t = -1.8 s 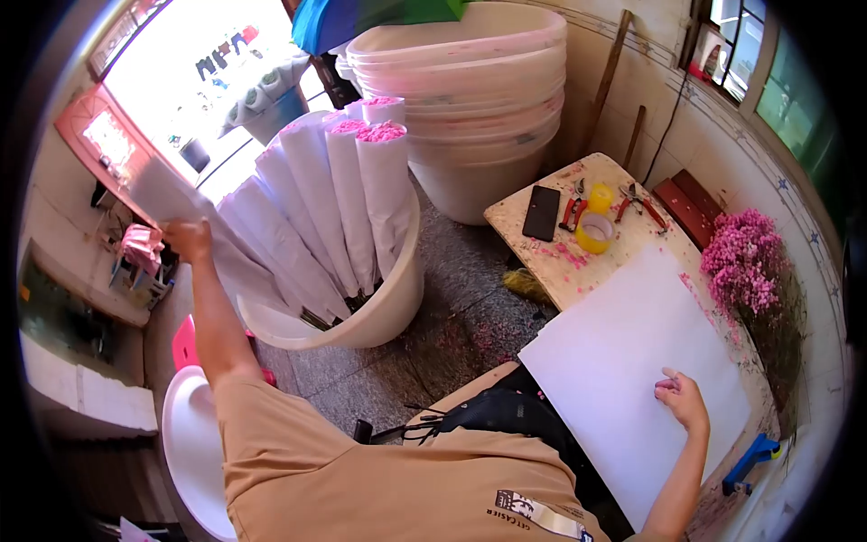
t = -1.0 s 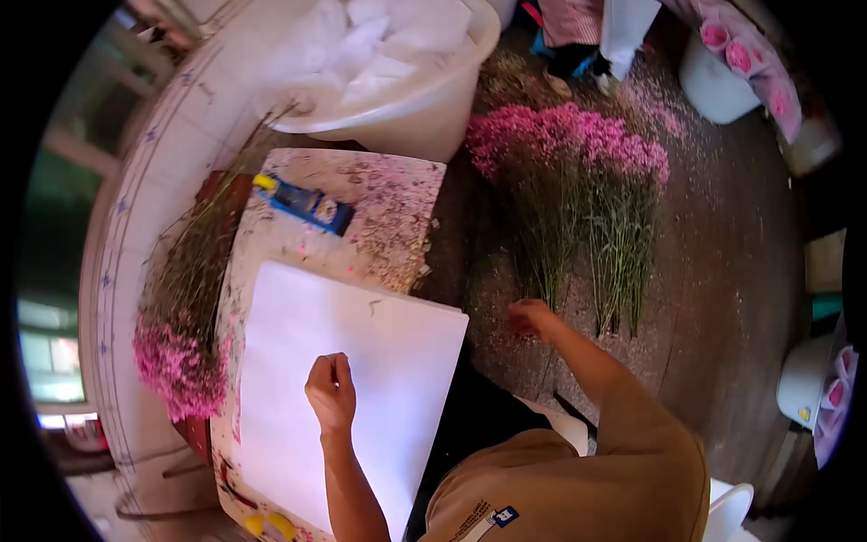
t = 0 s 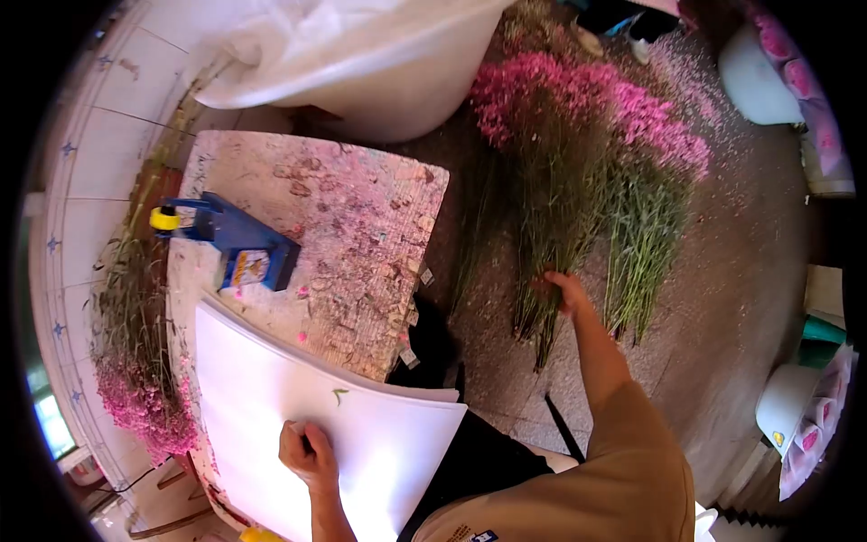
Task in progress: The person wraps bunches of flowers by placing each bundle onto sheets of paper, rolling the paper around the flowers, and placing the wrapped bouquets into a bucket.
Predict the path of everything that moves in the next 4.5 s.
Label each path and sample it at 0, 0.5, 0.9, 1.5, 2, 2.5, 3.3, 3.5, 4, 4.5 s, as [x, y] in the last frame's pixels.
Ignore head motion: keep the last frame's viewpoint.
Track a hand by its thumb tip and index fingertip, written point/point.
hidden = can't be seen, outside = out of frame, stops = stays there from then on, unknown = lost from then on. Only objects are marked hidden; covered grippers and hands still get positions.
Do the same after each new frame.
bunch of pink flowers with long stems: [553, 183] [642, 38] hidden [262, 387] [290, 434] [290, 514] [290, 528] [301, 518] [293, 513] [289, 488]
left hand: [306, 424]/[313, 439] [344, 499]/[339, 497] outside outside outside outside outside outside [342, 531]/[337, 532] outside

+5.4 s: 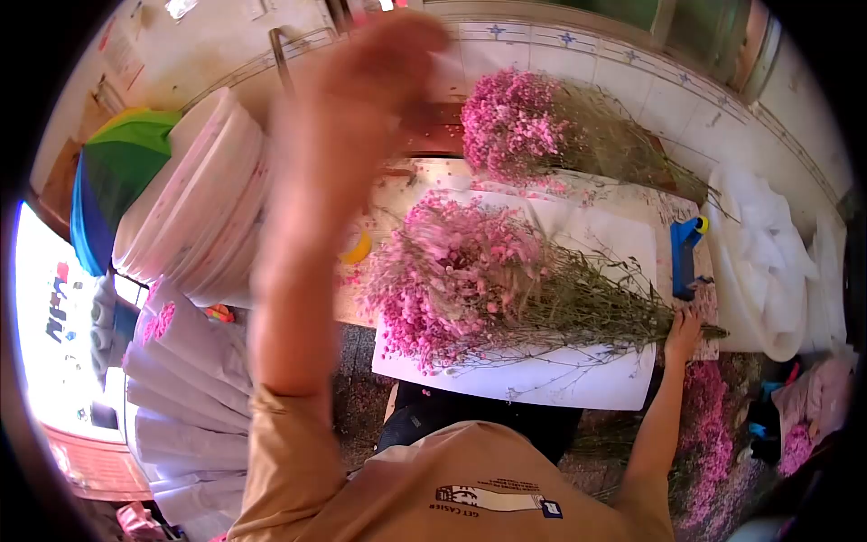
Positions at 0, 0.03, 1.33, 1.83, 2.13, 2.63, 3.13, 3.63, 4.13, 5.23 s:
bunch of pink flowers with long stems: [508, 291] [506, 292] [513, 292] [468, 290] [431, 309] [436, 308] [442, 325] [430, 324] [465, 310] [507, 295]
white wrapping paper sheet: [515, 305] [515, 305] [515, 305] [515, 305] [515, 305] [515, 305] [515, 305] [509, 307] [518, 355] [531, 312]
left hand: [416, 78]/[440, 47] [337, 38]/[360, 19] [471, 408]/[483, 393] [408, 351]/[432, 337] [427, 330]/[449, 318] [437, 352]/[444, 348] [459, 395]/[465, 387] [425, 398]/[425, 390] [398, 335]/[401, 310] [434, 326]/[472, 264]
right hand: [680, 313]/[686, 309] [680, 313]/[686, 309] [695, 304]/[701, 298] [448, 196]/[468, 209] [434, 258]/[454, 260] [441, 315]/[435, 266] [440, 324]/[438, 289] [409, 323]/[400, 292] [435, 308]/[416, 289] [486, 316]/[484, 260]

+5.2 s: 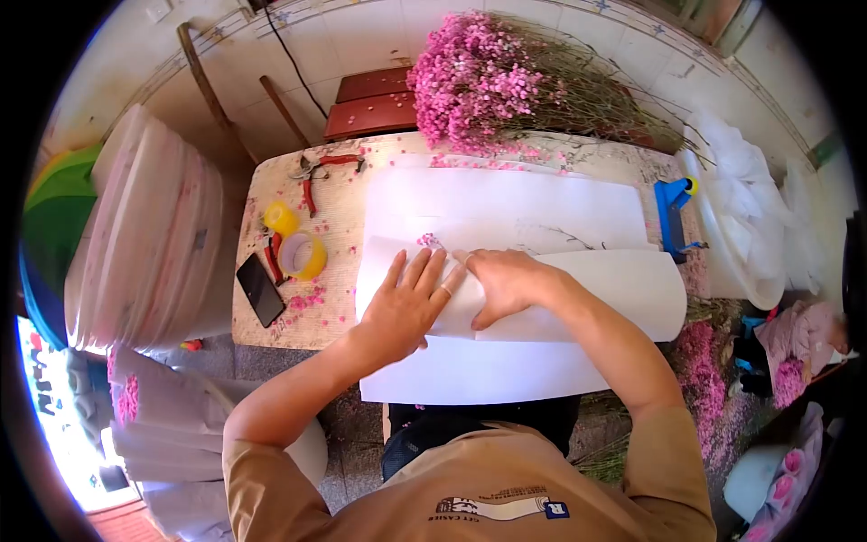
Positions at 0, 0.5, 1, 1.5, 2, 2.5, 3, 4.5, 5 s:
bunch of pink flowers with long stems: [494, 287] hidden hidden hidden [524, 256] [509, 279] [487, 327] [476, 358] [487, 345]
white wrapping paper sheet: [515, 291] [510, 282] [499, 317] [506, 294] [516, 260] [521, 264] [540, 299] [542, 330] [538, 324]
left hand: [424, 347]/[458, 271] [423, 314]/[453, 248] [418, 336]/[437, 283] [434, 317]/[449, 243] [429, 267]/[443, 233] [432, 293]/[447, 248] [481, 354]/[472, 286] [487, 382]/[473, 335] [486, 379]/[473, 332]
right hand: [484, 329]/[467, 258] [527, 321]/[496, 247] [522, 327]/[489, 282] [516, 299]/[495, 260] [516, 265]/[505, 216] [526, 303]/[514, 248] [536, 361]/[525, 315] [582, 393]/[591, 362] [595, 352]/[607, 322]

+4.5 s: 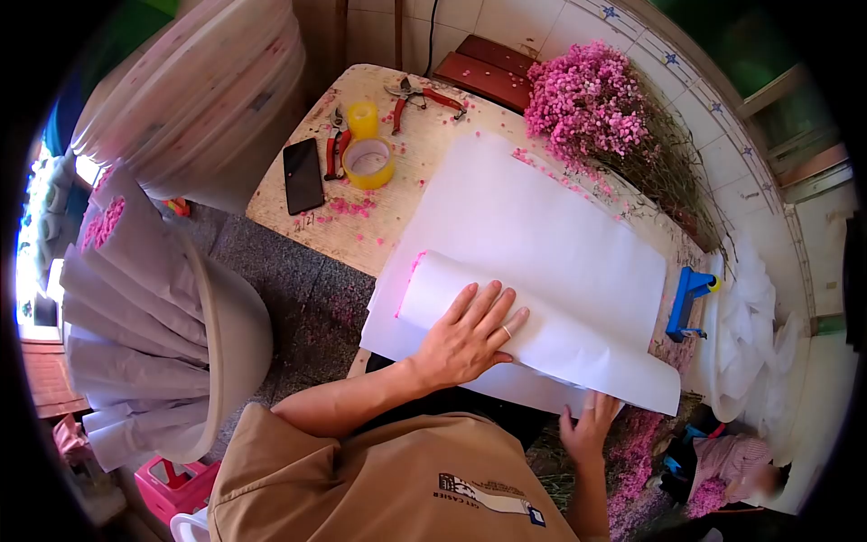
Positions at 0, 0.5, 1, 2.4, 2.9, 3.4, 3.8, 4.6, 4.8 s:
bunch of pink flowers with long stems: [515, 332] [512, 328] [513, 327] [532, 329] [512, 326] hidden hidden [550, 333] [549, 329]
white wrapping paper sheet: [539, 341] [535, 337] [535, 336] [552, 338] [528, 332] [586, 348] [596, 351] [571, 342] [565, 336]
left hand: [512, 360]/[523, 310] [512, 357]/[525, 307] [512, 355]/[524, 304] [517, 350]/[530, 299] [515, 349]/[523, 296] [496, 359]/[543, 301] [500, 354]/[544, 301] [499, 348]/[540, 291] [496, 348]/[538, 292]
right hand: [568, 408]/[589, 384] [593, 377]/[613, 356] [593, 376]/[616, 356] [572, 373]/[579, 362] [567, 365]/[564, 358] [662, 335]/[671, 325] [707, 314]/[703, 321] [696, 354]/[690, 357] [537, 336]/[538, 357]

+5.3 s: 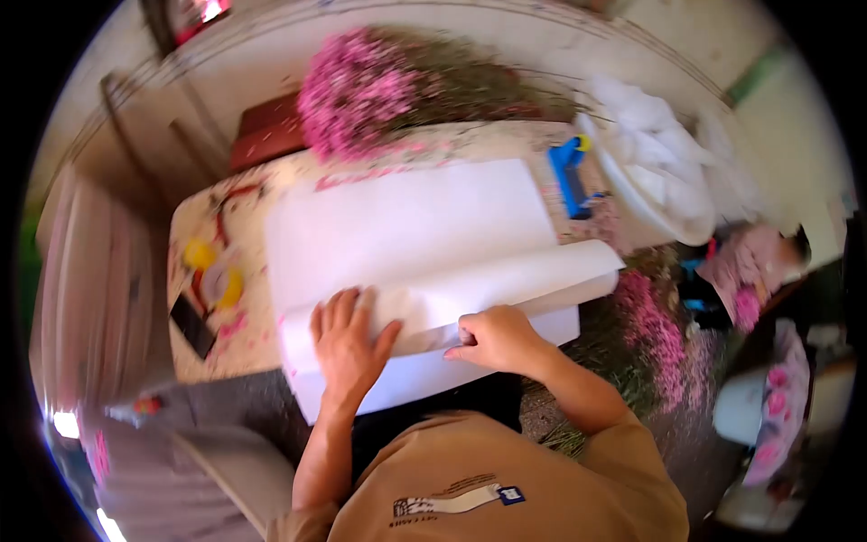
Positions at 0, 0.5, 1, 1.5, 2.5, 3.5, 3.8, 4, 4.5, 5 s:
bunch of pink flowers with long stems: hidden hidden hidden [402, 318] hidden [448, 264] [450, 263] [443, 266] [451, 276] [414, 255]
white wrapping paper sheet: [454, 309] [482, 295] [475, 298] [416, 314] [455, 305] [448, 264] [450, 263] [436, 265] [444, 276] [407, 254]
left hand: [395, 324]/[373, 291] [375, 313]/[371, 291] [338, 327]/[335, 303] [288, 339]/[292, 344] [330, 344]/[301, 312] [377, 274]/[383, 231] [429, 274]/[435, 240] [437, 274]/[442, 244] [500, 295]/[511, 250] [490, 244]/[514, 223]
right hand: [454, 355]/[473, 341] [601, 170]/[603, 184] [599, 210]/[600, 219] [416, 292]/[423, 302] [458, 321]/[432, 250] [516, 269]/[514, 246] [526, 264]/[523, 244] [527, 263]/[526, 256] [529, 286]/[533, 253] [537, 250]/[530, 236]

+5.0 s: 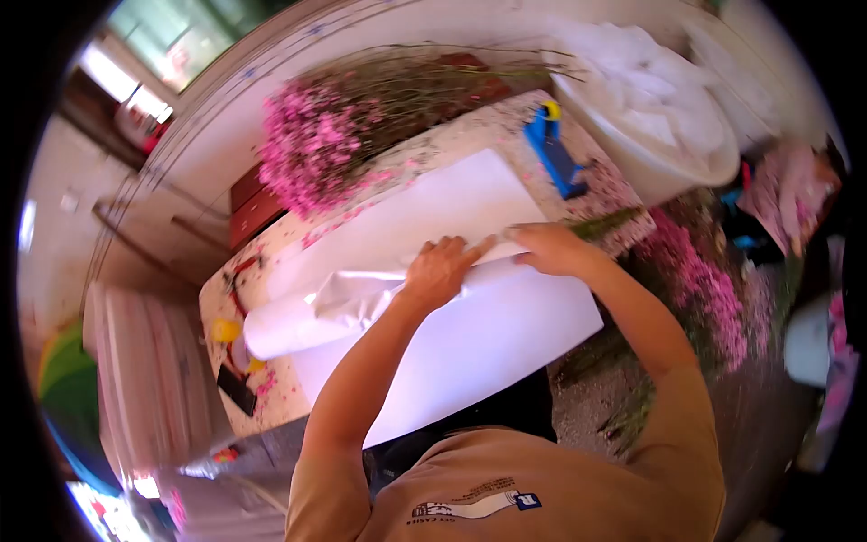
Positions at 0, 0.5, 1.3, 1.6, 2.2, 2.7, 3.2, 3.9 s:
bunch of pink flowers with long stems: [393, 295] [387, 297] [450, 273] [465, 250] [501, 232] [492, 238] [462, 257] [411, 300]
white wrapping paper sheet: [386, 295] [381, 299] [450, 273] [465, 250] [501, 232] [492, 238] [462, 257] [411, 300]
left hand: [468, 262]/[487, 233] [470, 276]/[507, 255] [548, 270]/[546, 253] [560, 241]/[560, 230] [578, 237]/[578, 234] [590, 240]/[590, 230] [578, 240]/[574, 220] [568, 338]/[581, 299]
right hand: [524, 252]/[514, 238] [537, 261]/[522, 233] [576, 248]/[573, 217] [585, 149]/[590, 154] [602, 219]/[597, 218] [592, 266]/[589, 269] [583, 198]/[594, 196] [581, 314]/[567, 263]

